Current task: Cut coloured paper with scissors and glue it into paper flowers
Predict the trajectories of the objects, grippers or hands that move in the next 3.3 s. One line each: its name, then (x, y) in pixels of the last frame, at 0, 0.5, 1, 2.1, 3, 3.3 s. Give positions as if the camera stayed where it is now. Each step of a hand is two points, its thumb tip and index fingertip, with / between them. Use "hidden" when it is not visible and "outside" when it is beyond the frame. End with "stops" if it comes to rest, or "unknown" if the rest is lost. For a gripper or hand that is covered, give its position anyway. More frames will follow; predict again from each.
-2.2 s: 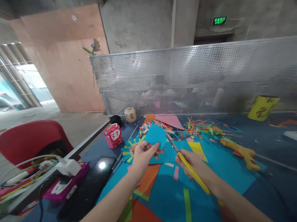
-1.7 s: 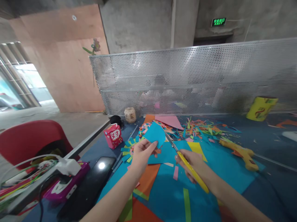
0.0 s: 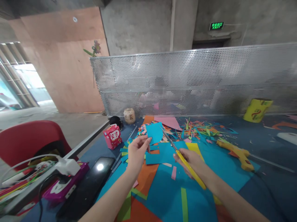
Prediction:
small blue paper piece cut into a circle: (155, 133) (156, 134) (158, 135) (154, 138) (154, 140) (153, 141)
left hand: (152, 138)/(149, 138) (152, 138)/(150, 138) (151, 138)/(151, 137) (147, 136)/(148, 133) stops

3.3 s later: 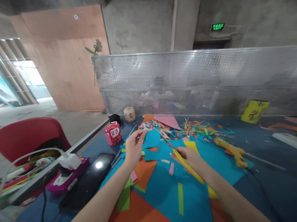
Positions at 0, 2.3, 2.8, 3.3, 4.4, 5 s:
small blue paper piece cut into a circle: (153, 138) (156, 133) (155, 133) (153, 132) (154, 134) (154, 135)
left hand: (146, 133)/(148, 132) (154, 138)/(150, 138) (152, 136)/(148, 135) (148, 134)/(145, 133) stops

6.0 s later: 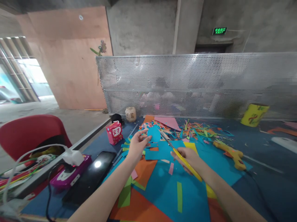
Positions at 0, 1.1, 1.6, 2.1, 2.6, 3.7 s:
small blue paper piece cut into a circle: (154, 134) (156, 136) (155, 136) (154, 138) (154, 139) (152, 139)

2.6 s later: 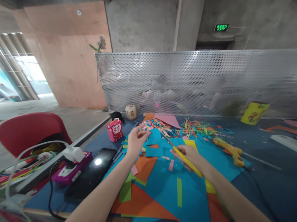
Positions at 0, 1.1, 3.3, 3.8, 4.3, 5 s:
yellow-handled scissors: (177, 151) (178, 151) (180, 141) (181, 141) stops
multicoloured paper flower: (126, 145) (126, 145) hidden (149, 142) (147, 141) (151, 147)
left hand: (151, 132)/(147, 126) (149, 130)/(145, 126) (193, 117)/(191, 115) (139, 152)/(143, 140) (132, 145)/(137, 144) (139, 132)/(137, 131)
right hand: (170, 151)/(177, 158) (170, 151)/(180, 157) (183, 144)/(184, 142) stops

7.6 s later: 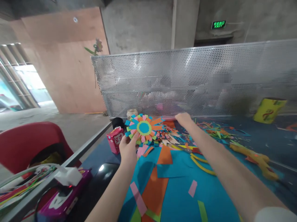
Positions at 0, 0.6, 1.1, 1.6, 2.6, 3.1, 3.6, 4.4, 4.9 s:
yellow-handled scissors: (196, 155) (196, 155) (196, 155) (196, 155) (192, 151) (193, 148) (193, 150) (192, 140) (198, 136)
multicoloured paper flower: (144, 128) (145, 131) (151, 133) (156, 131) (163, 128) stops
pink paper sheet: (170, 119) (178, 121) (185, 123) stops
left hand: (140, 132)/(136, 132) (143, 134)/(139, 134) (143, 132)/(146, 133) (152, 136)/(157, 141) (159, 151)/(159, 150) (170, 170)/(169, 160) (166, 163)/(165, 153) (184, 173)/(185, 154) unknown
right hand: (175, 122)/(175, 118) (169, 127)/(166, 116) (163, 134)/(155, 129) unknown

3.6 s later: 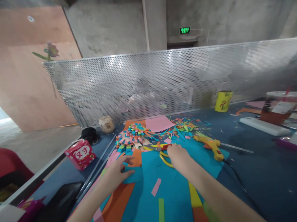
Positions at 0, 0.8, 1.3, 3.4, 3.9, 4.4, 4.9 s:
yellow-handled scissors: (162, 150) (156, 143) (162, 137) (161, 149) (151, 166) (158, 151) (160, 146)
left hand: (133, 170)/(134, 159) (148, 177)/(151, 157) unknown
right hand: (173, 154)/(169, 151) (160, 145)/(163, 140) (163, 140)/(167, 137) (158, 152)/(161, 148) (153, 172)/(154, 162) (149, 156)/(154, 149) (148, 155)/(155, 149)

